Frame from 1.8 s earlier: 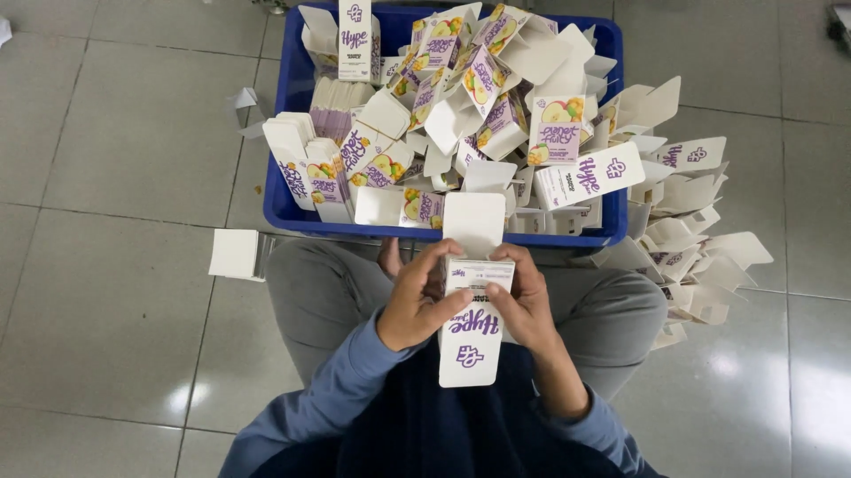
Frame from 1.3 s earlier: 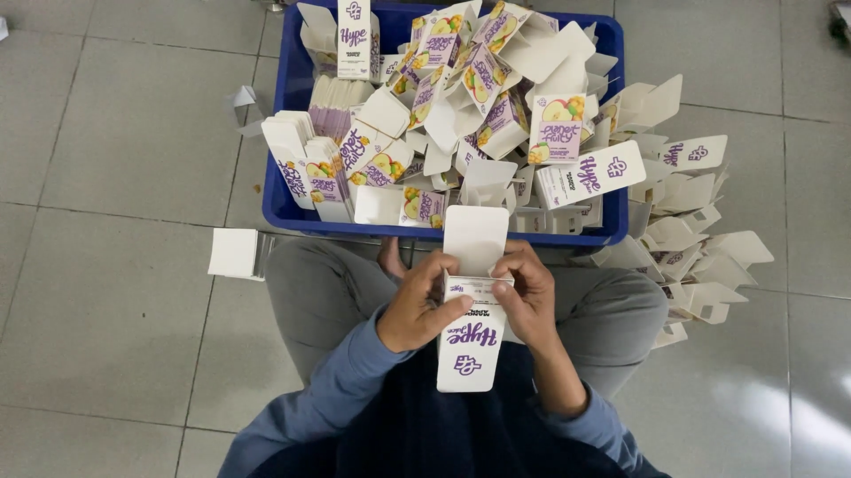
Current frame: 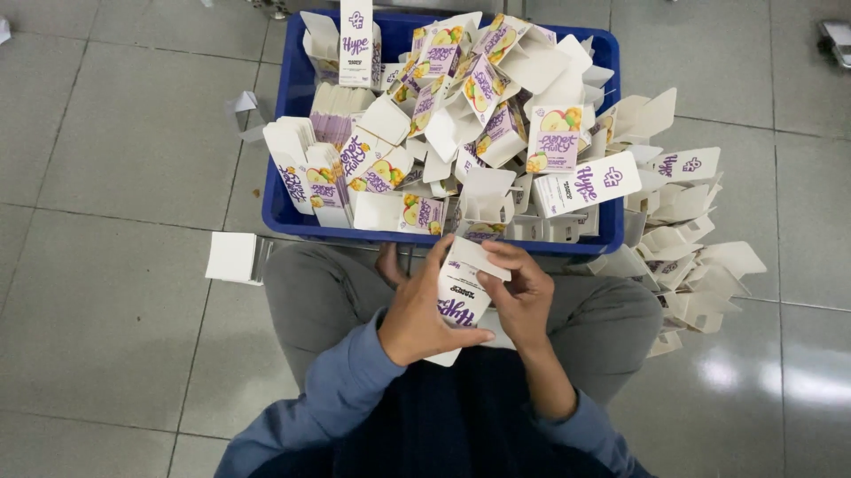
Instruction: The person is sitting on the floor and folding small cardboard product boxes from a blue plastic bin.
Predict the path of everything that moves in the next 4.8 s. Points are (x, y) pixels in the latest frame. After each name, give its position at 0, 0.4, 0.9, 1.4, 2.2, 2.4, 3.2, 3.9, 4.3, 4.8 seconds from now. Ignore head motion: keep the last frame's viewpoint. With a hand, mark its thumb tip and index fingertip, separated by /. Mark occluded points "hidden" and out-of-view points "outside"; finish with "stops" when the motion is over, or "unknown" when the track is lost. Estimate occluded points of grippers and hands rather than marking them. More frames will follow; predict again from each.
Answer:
white and purple Hype juice box: (463, 295) (469, 287) (469, 293) (469, 287) (468, 295) (462, 293) (385, 256) (415, 251) (420, 249) (431, 251)
white cardboard insert: (497, 331) (497, 331) (497, 331) (497, 331) (497, 331) (499, 331) (502, 333) (612, 304) (613, 310) (538, 278)
left hand: (487, 329)/(448, 235) (483, 321)/(459, 232) (480, 322)/(459, 238) (476, 323)/(458, 237) (485, 325)/(461, 229) (481, 320)/(454, 235) (364, 241)/(398, 244) (392, 238)/(423, 243) (396, 238)/(424, 244) (407, 239)/(433, 241)
right hand: (480, 273)/(488, 261) (485, 273)/(489, 257) (487, 264)/(481, 246) (484, 280)/(479, 248) (479, 283)/(477, 245) (484, 289)/(485, 256) (522, 318)/(522, 319) (650, 308)/(648, 299) (612, 335)/(633, 321) (551, 303)/(570, 287)

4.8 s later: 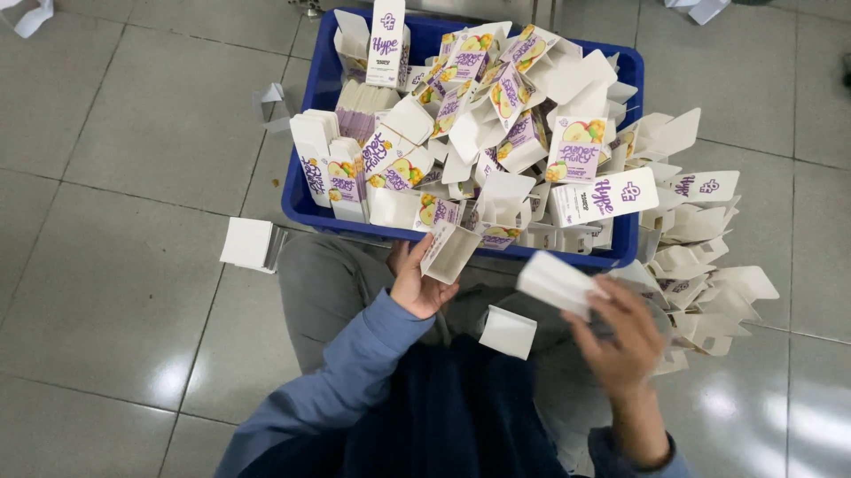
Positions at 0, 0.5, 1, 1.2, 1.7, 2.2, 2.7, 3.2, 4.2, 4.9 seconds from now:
white and purple Hype juice box: (449, 252) (451, 251) (445, 253) (442, 253) (440, 252) (439, 252) (492, 270) (489, 292) (417, 13) (431, 44)
white cardboard insert: (558, 284) hidden hidden hidden hidden hidden (495, 273) (488, 294) hidden hidden
left hand: (427, 238)/(452, 243) (431, 234)/(454, 255) (427, 230)/(447, 253) (426, 229)/(448, 252) (418, 229)/(444, 249) (403, 236)/(445, 248) (476, 307)/(471, 260) (475, 325)/(468, 265) (424, 54)/(396, 21) (339, 46)/(327, 14)
right hand: (569, 310)/(590, 296) (462, 271)/(449, 265) (456, 253)/(446, 262) (450, 258)/(443, 262) (441, 256)/(437, 252) (436, 277)/(440, 273) (503, 312)/(541, 269) (515, 324)/(526, 287) (546, 343)/(555, 313) (547, 348)/(552, 319)

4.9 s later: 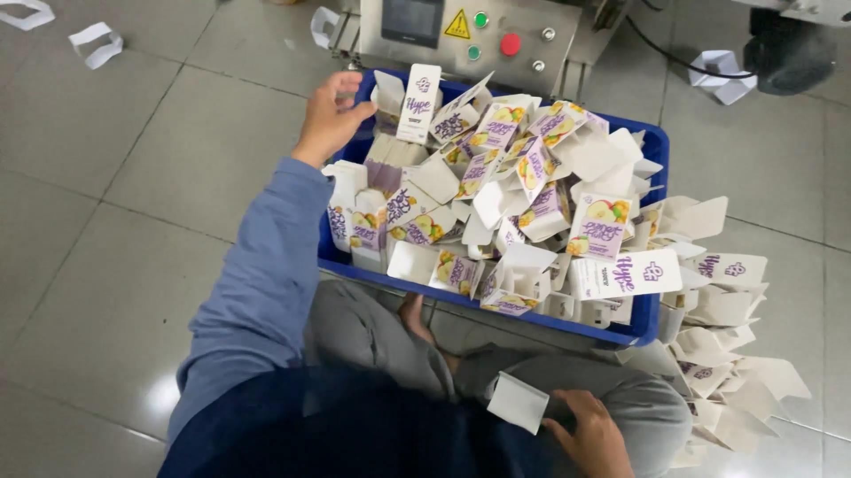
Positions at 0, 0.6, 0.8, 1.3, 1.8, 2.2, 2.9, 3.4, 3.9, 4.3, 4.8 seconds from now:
white and purple Hype juice box: hidden (345, 191) (345, 191) (346, 189) (359, 220) (454, 270) (487, 318) (507, 328) (502, 355) (498, 357) (485, 346)
left hand: (369, 112)/(361, 82) (360, 225)/(342, 193) (379, 228)/(328, 190) (380, 216)/(312, 181) (373, 225)/(324, 190) (461, 285)/(435, 239) (444, 280)/(468, 278) (500, 352)/(480, 264) (491, 372)/(486, 310) (494, 356)/(476, 286) (501, 374)/(459, 269)
right hand: (550, 425)/(557, 394) (540, 413)/(549, 406) (539, 411)/(550, 402) (540, 405)/(550, 393) (555, 384)/(562, 363) (485, 295)/(504, 257) (513, 340)/(513, 299) (523, 315)/(538, 267) (515, 334)/(528, 333) (510, 328)/(544, 316) (503, 334)/(511, 317)

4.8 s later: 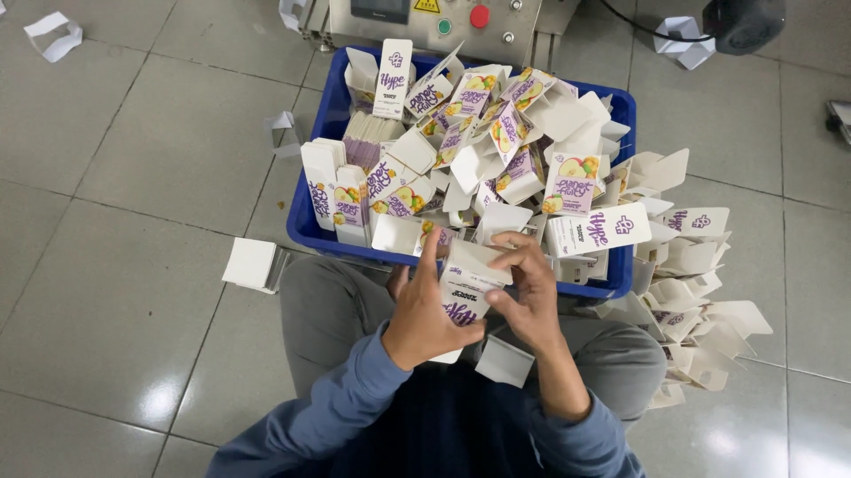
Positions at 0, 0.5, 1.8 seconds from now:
left hand: (483, 320)/(437, 224) (479, 328)/(443, 232) (475, 323)/(452, 241)
right hand: (483, 282)/(490, 267) (490, 262)/(488, 245) (459, 293)/(462, 250)

